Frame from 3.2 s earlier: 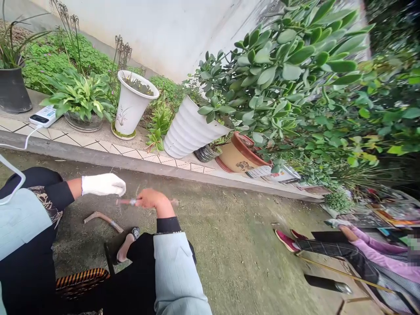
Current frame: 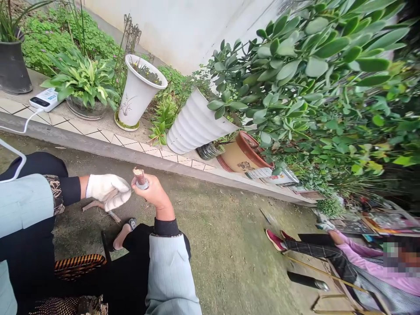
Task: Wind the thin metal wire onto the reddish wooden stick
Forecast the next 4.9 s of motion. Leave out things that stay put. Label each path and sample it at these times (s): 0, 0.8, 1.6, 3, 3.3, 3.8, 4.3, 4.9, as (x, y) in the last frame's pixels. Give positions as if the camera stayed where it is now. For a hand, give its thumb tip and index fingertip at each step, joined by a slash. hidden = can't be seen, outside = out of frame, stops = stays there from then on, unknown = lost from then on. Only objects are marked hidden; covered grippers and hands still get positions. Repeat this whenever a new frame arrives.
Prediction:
thin metal wire: (131, 188) (133, 178) (132, 181) (131, 176) stops
right hand: (133, 186)/(134, 187) (135, 180)/(137, 181) (133, 179)/(134, 180) (133, 177)/(134, 178) (132, 177)/(133, 177) (134, 178)/(136, 178) (135, 177)/(137, 177) (136, 177)/(136, 174)

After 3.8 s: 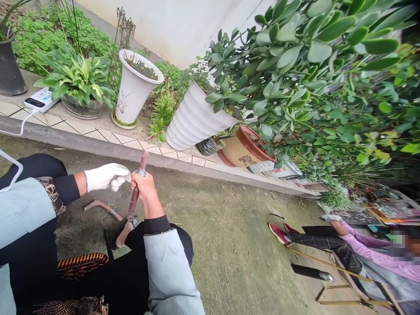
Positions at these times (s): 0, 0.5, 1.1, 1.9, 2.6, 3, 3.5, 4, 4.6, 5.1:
reddish wooden stick with wire coil: (137, 186) (137, 186) (140, 184) (151, 199) (160, 177) (156, 174) (155, 172) (156, 177) (148, 187) (142, 195)
thin metal wire: (130, 178) (131, 175) (130, 175) (131, 189) (138, 175) (138, 179) (135, 177) (136, 175) (133, 175) (129, 189)
left hand: (130, 173)/(128, 179) (132, 177)/(130, 178) (128, 176)/(124, 179) (127, 189)/(122, 192) (131, 185)/(134, 189) (130, 185)/(135, 190) (129, 186)/(133, 191) (133, 182)/(132, 183) (124, 179)/(122, 179) (128, 187)/(127, 191)
right hand: (133, 176)/(134, 176) (133, 175)/(136, 175) (135, 176)/(135, 172) (138, 198)/(138, 196) (151, 173)/(151, 164) (148, 168)/(149, 166) (146, 169)/(147, 167) (152, 169)/(152, 170) unknown

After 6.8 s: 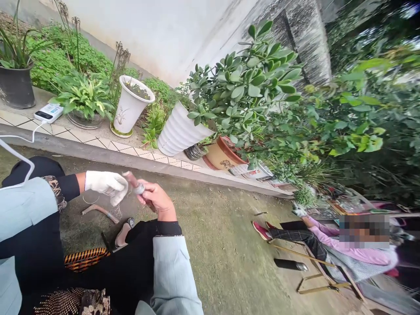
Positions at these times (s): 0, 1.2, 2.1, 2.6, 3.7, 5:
reddish wooden stick with wire coil: (142, 191) (161, 169) (152, 173) (146, 175) (157, 178) (154, 176)
thin metal wire: (126, 192) (135, 177) (130, 168) (133, 173) (139, 179) (136, 169)
left hand: (125, 189)/(122, 195) (126, 168)/(131, 155) (125, 164)/(132, 162) (130, 170)/(133, 172) (132, 187)/(136, 174) (123, 158)/(124, 163)
right hand: (144, 194)/(135, 193) (167, 163)/(161, 161) (159, 169)/(152, 167) (151, 174)/(142, 171) (164, 170)/(159, 170) (162, 167)/(159, 166)

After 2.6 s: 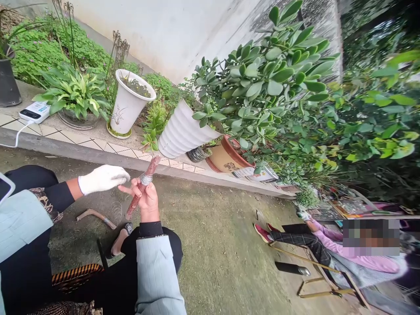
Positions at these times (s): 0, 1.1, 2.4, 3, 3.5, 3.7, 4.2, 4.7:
reddish wooden stick with wire coil: (142, 187) (156, 189) (152, 186) (152, 186) (152, 186) (149, 187) (162, 186) (137, 223)
thin metal wire: (128, 183) (135, 191) (132, 178) (132, 177) (130, 175) (125, 177) (128, 187) (124, 194)
left hand: (125, 179)/(128, 180) (126, 200)/(132, 185) (118, 165)/(118, 171) (121, 175)/(129, 159) (118, 169)/(110, 177) (116, 160)/(112, 166) (111, 199)/(106, 202) (123, 178)/(121, 181)
right hand: (148, 186)/(138, 182) (163, 179)/(158, 180) (162, 176)/(158, 174) (160, 176)/(156, 173) (159, 175)/(155, 174) (153, 176)/(149, 175) (159, 176)/(153, 178) (135, 230)/(134, 230)

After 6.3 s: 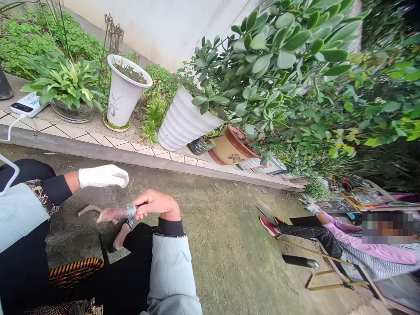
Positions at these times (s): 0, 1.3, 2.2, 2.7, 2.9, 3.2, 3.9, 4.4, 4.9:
reddish wooden stick with wire coil: (136, 210) (146, 202) (133, 208) (153, 184) (134, 205) (154, 174) (134, 185) (118, 225) (149, 192)
thin metal wire: (127, 191) (127, 185) (125, 189) (130, 183) (124, 188) (132, 179) (120, 185) (106, 205) (120, 198)
left hand: (126, 185)/(123, 187) (122, 180)/(118, 182) (122, 184)/(118, 186) (122, 188)/(118, 191) (120, 182)/(117, 184) (123, 190)/(118, 191) (118, 189)/(114, 191) (105, 195)/(101, 197) (108, 211)/(103, 214)
right hand: (134, 212)/(132, 215) (144, 205)/(143, 208) (131, 214)/(132, 216) (147, 184)/(147, 187) (131, 211)/(134, 214) (148, 172)/(145, 177) (132, 188)/(129, 192) (120, 227)/(124, 231) (141, 185)/(141, 188)

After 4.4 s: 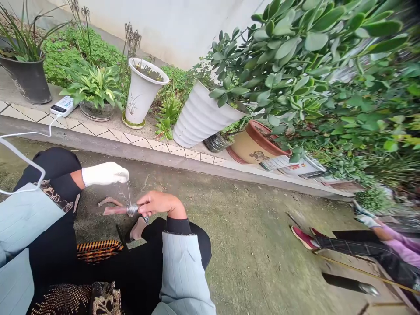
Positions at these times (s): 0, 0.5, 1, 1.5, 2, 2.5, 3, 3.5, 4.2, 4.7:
reddish wooden stick with wire coil: (139, 208) (166, 184) (144, 208) (154, 201) (157, 177) (136, 208) (159, 191) (169, 175) (166, 175) (155, 199)
thin metal wire: (129, 190) (140, 186) (134, 188) (136, 192) (143, 180) (133, 188) (140, 186) (147, 177) (146, 177) (138, 188)
left hand: (127, 181)/(124, 183) (130, 196)/(125, 198) (131, 177)/(130, 180) (131, 191)/(126, 194) (136, 192)/(131, 194) (133, 177)/(131, 179) (133, 185)/(130, 188) (137, 188)/(133, 191) (136, 189)/(132, 193) (132, 185)/(128, 188)
right hand: (141, 210)/(144, 214) (159, 177)/(158, 180) (142, 211)/(143, 213) (146, 202)/(148, 205) (155, 173)/(154, 178) (139, 211)/(141, 214) (153, 192)/(153, 196) (165, 171)/(162, 174) (161, 172)/(157, 175) (149, 200)/(150, 204)

